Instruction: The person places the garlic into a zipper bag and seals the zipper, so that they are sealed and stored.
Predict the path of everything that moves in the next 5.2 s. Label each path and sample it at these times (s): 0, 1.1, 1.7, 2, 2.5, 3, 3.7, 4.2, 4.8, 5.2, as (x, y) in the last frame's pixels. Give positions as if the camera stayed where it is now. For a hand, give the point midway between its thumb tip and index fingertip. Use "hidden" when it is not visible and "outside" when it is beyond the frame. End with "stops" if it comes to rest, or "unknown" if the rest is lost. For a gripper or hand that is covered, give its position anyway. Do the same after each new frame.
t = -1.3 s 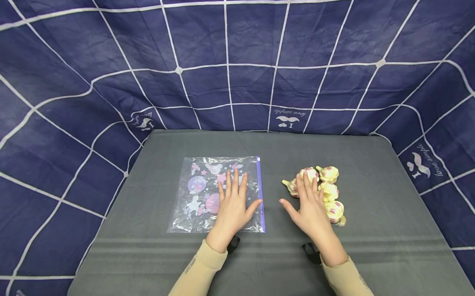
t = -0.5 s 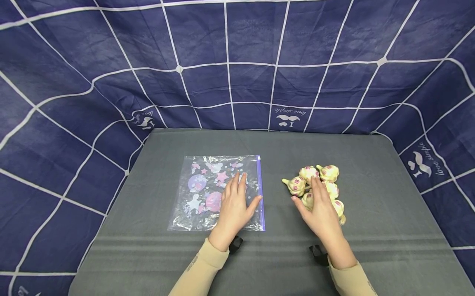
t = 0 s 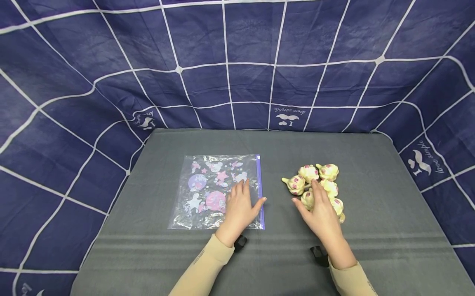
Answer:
garlic bulb: (307, 199) (307, 199) (302, 202) (301, 204) (301, 205) (302, 206) (302, 202) (300, 201) stops
left hand: (254, 190) (260, 207) (254, 205) (254, 207) (250, 207) (246, 204) (242, 203) stops
right hand: (304, 191) (304, 197) (302, 203) (302, 205) (302, 208) (303, 207) (303, 203) (299, 201) (297, 200) (295, 199)

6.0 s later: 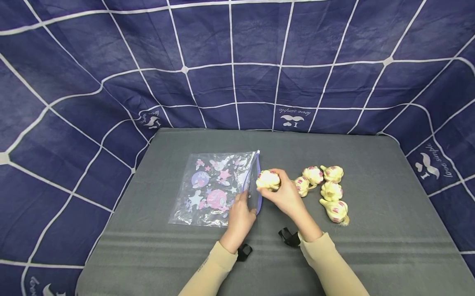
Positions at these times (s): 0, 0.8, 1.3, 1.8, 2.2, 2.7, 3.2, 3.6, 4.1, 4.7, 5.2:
garlic bulb: (268, 181) (255, 179) (253, 180) (250, 178) (248, 178) (243, 173) (244, 173) (245, 175) (248, 173) stops
right hand: (264, 181) (250, 181) (249, 180) (245, 180) (243, 181) (243, 178) (241, 177) (251, 176) (287, 168) (304, 174) (299, 181)

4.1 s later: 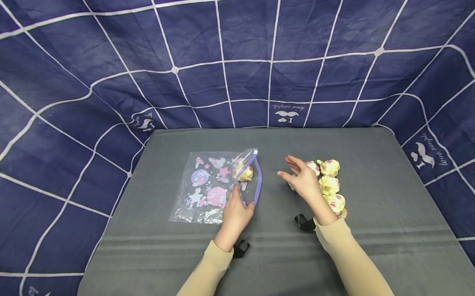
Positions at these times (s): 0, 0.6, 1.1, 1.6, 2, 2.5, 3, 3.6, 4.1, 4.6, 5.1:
garlic bulb: (296, 182) (296, 182) (296, 181) (293, 182) (291, 183) (290, 184) (281, 176) (274, 173) (264, 179) (253, 188) (249, 188)
right hand: (282, 165) (300, 170) (295, 177) (291, 181) (288, 183) (286, 183) (277, 176) (270, 173) (259, 180) (248, 189) (244, 189)

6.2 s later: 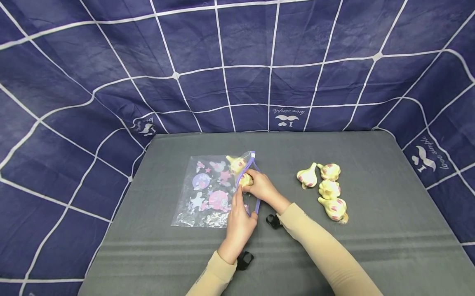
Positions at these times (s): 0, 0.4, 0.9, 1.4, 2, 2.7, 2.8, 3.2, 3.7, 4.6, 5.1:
right hand: (240, 181) (245, 179) (268, 172) (281, 175) (318, 188) (337, 198) (338, 199) (340, 204) (338, 207) (337, 212) (332, 209)

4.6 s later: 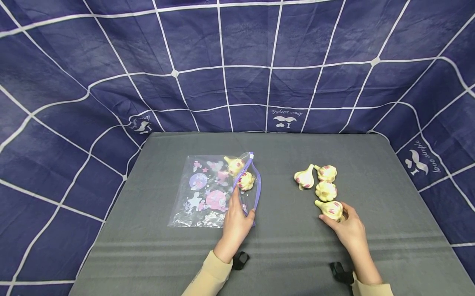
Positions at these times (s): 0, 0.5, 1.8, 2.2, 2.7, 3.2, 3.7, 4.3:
garlic bulb: (332, 210) (328, 208) (277, 181) (266, 182) (258, 189) (255, 190) (251, 188) (247, 184)
right hand: (333, 213) (329, 210) (274, 183) (263, 183) (255, 190) (252, 191) (247, 189) (243, 186)

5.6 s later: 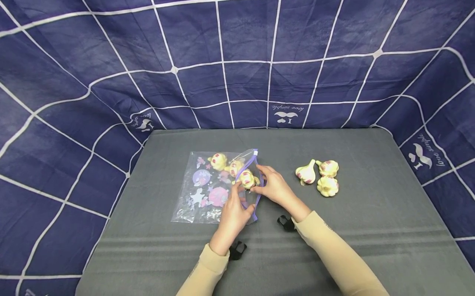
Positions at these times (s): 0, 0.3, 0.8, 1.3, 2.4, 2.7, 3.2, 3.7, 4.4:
garlic bulb: (328, 186) (328, 186) (328, 186) (327, 184) (332, 186) (337, 185) (330, 177) (321, 167) (293, 165)
right hand: (253, 178) (286, 168) (339, 180) (334, 184) (333, 187) (336, 186) (330, 177) (319, 166) (288, 163)

